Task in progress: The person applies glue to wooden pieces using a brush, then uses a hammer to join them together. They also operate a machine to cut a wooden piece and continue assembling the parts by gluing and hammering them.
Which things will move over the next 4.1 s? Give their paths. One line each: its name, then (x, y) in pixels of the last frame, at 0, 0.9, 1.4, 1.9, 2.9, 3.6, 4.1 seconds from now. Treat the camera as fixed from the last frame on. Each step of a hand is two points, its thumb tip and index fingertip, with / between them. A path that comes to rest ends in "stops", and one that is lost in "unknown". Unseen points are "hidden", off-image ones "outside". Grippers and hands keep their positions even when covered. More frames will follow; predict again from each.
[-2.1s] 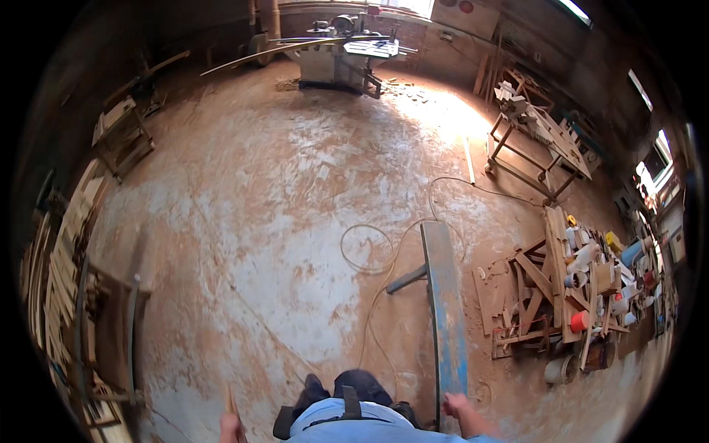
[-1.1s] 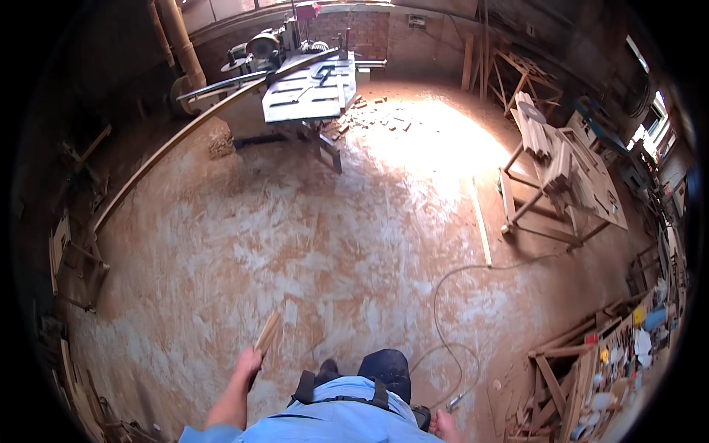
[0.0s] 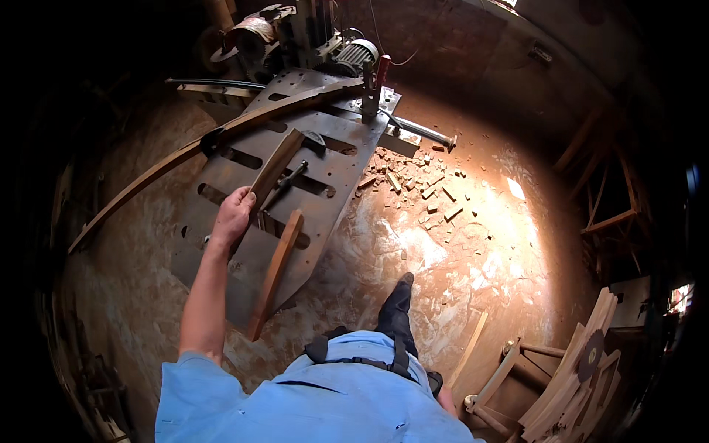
short wooden piece: (274, 172) (333, 95) (332, 99) (328, 97) (324, 106) stops
left hand: (252, 193)/(256, 190) (323, 95)/(323, 93) (323, 98)/(320, 102) (309, 97)/(308, 100) (294, 102)/(293, 105) stops
right hand: (438, 378)/(435, 384) (482, 242)/(476, 248) (440, 99)/(437, 103) outside (421, 123)/(418, 131) (408, 126)/(405, 134) (410, 129)/(407, 139)

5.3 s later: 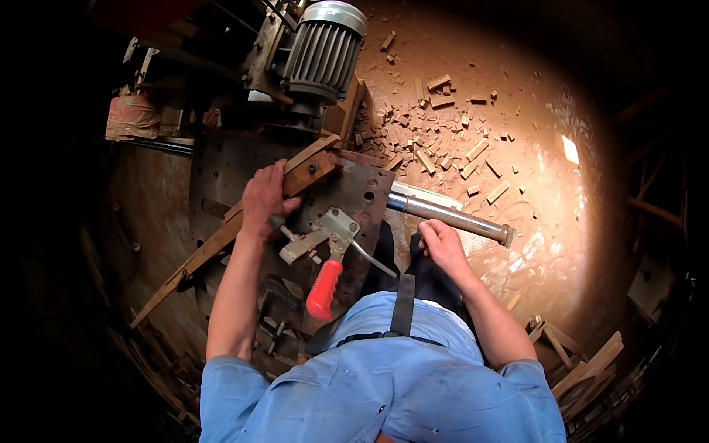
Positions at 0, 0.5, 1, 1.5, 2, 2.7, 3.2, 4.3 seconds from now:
left hand: (294, 198)/(284, 161) (289, 196)/(281, 160) (292, 194)/(282, 160) (257, 194)/(259, 186) (249, 204)/(251, 196) (277, 200)/(261, 167) (293, 200)/(282, 164) unknown
right hand: (421, 225)/(419, 231) (398, 228)/(395, 233) (362, 224)/(356, 225) (371, 229)/(364, 227) (368, 231)/(362, 229) (370, 231)/(365, 229) (366, 231)/(360, 226) (358, 226)/(351, 223)

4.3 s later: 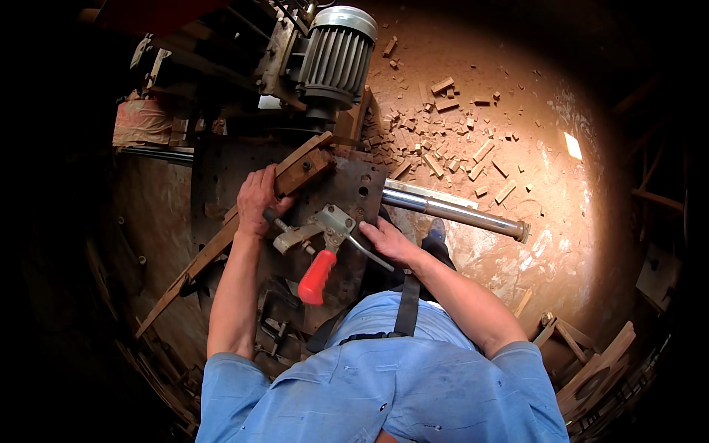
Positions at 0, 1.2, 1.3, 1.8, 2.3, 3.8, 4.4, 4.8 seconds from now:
slotted metal sliding machine table: (275, 247) (276, 245) (281, 247) (292, 247) (288, 248) (281, 248) (274, 248) (272, 246)

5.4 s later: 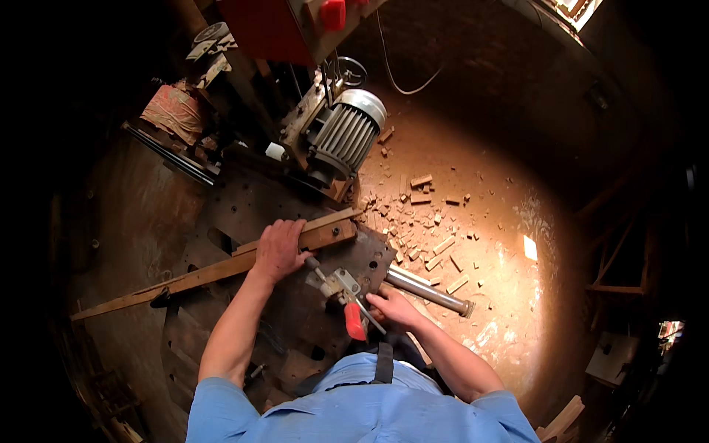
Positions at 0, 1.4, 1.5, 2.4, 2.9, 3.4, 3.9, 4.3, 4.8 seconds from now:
short wooden piece: (301, 228) (232, 326) (231, 340) outside outside outside outside hidden hidden
slotted metal sliding machine table: (271, 299) (243, 331) (243, 331) (243, 331) hidden hidden hidden hidden hidden
left hand: (308, 253)/(302, 224) (230, 389)/(229, 374) (235, 402)/(234, 386) outside outside outside outside outside unknown
right hand: (370, 292)/(368, 298) (211, 233)/(212, 199) (211, 279)/(205, 239) outside outside outside outside outside outside

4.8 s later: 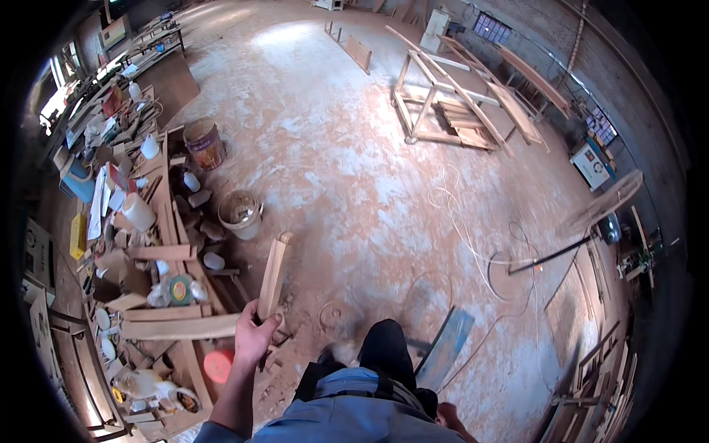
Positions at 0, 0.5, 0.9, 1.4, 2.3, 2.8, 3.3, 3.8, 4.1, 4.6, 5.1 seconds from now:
short wooden piece: (273, 281) (301, 199) (292, 165) (243, 131) (197, 133) (191, 132) (174, 130) (166, 129) stops
long thin glue brush: hidden hidden hidden (144, 138) (144, 138) (146, 146) (143, 133) (146, 138) (138, 120) stops
left hand: (277, 317)/(269, 303) (313, 223)/(302, 221) (307, 180)/(296, 181) (258, 134)/(247, 144) (213, 124)/(206, 137) (204, 117)/(201, 127) (187, 114)/(184, 124) (180, 116)/(174, 123) (177, 119)/(169, 124) stops
right hand: (431, 404)/(433, 407) (458, 242)/(455, 245) (417, 180)/(415, 184) (374, 134)/(377, 137) (175, 108)/(177, 112) (141, 148)/(146, 147) (142, 137)/(145, 139) (138, 142)/(144, 142) (133, 122)/(137, 123) (137, 118)/(140, 121) (138, 117)/(140, 121)

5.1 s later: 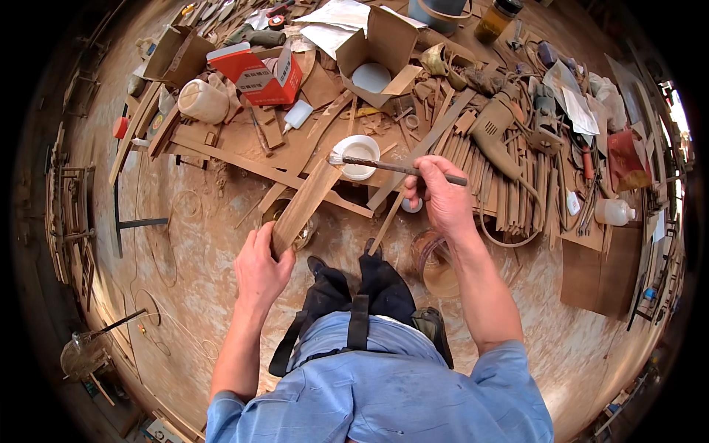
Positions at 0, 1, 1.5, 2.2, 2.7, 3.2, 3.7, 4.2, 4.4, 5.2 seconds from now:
short wooden piece: (305, 206) (305, 241) (305, 251) (285, 249) (198, 236) (189, 243) (197, 235) (202, 235) (203, 237) (202, 253)
long thin glue brush: (397, 168) (420, 166) (407, 175) (418, 171) (324, 268) (322, 270) (318, 283) (314, 272) (302, 280) (383, 211)
left hand: (288, 249)/(272, 223) (291, 254)/(309, 253) (284, 258)/(315, 258) (266, 255)/(297, 252) (169, 222)/(181, 210) (162, 237)/(176, 219) (173, 229)/(182, 221) (183, 227)/(194, 221) (189, 226)/(198, 223) (189, 253)/(193, 242)
right hand: (426, 161)/(414, 163) (457, 162)/(442, 167) (445, 160)/(431, 172) (451, 162)/(439, 170) (377, 261)/(364, 255) (358, 260)/(351, 257) (359, 279)/(352, 273) (342, 280)/(342, 271) (327, 294)/(322, 284) (396, 213)/(390, 203)

